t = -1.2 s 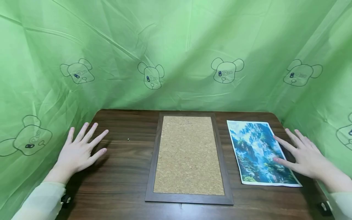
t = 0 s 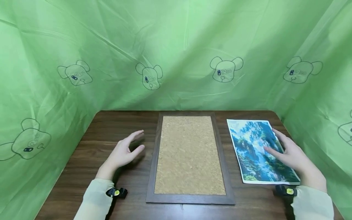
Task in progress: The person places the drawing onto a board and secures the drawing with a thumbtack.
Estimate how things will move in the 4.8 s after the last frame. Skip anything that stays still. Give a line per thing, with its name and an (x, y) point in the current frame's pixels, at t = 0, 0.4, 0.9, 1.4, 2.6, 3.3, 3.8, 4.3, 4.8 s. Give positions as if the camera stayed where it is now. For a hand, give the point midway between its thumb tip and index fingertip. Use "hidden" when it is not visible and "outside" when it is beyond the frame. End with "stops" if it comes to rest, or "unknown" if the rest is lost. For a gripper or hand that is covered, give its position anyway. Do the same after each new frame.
blue landscape drawing: (259, 150) (259, 150) (258, 150) (255, 148) (254, 149) (257, 140) (261, 131) (236, 127) (205, 139)
left hand: (141, 139) (147, 143) (152, 148) (154, 152) (154, 153) unknown
right hand: (271, 139) (275, 141) (274, 144) (270, 146) (273, 149) (276, 136) (282, 128) (259, 124) (224, 133)

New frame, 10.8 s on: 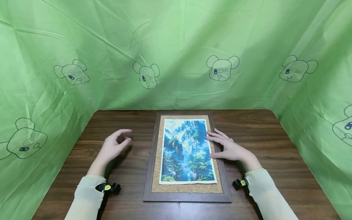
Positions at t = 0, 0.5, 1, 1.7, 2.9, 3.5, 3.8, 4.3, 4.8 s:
small metal thumbtack: (125, 140) (125, 140) (125, 140) (126, 143) (125, 136) (127, 135) (127, 135) (129, 134) (135, 135)
left hand: (129, 135) (123, 139) (123, 141) (124, 143) (122, 137) (124, 135) (124, 136) (126, 136) (131, 134)

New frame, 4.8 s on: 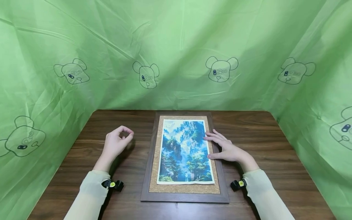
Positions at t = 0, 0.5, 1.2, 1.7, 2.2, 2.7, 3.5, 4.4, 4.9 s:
small metal thumbtack: (133, 134) (149, 122) (178, 120) (183, 120) (186, 119) (185, 121) stops
left hand: (130, 133) (146, 122) (177, 120) (182, 120) (186, 120) (185, 121) stops

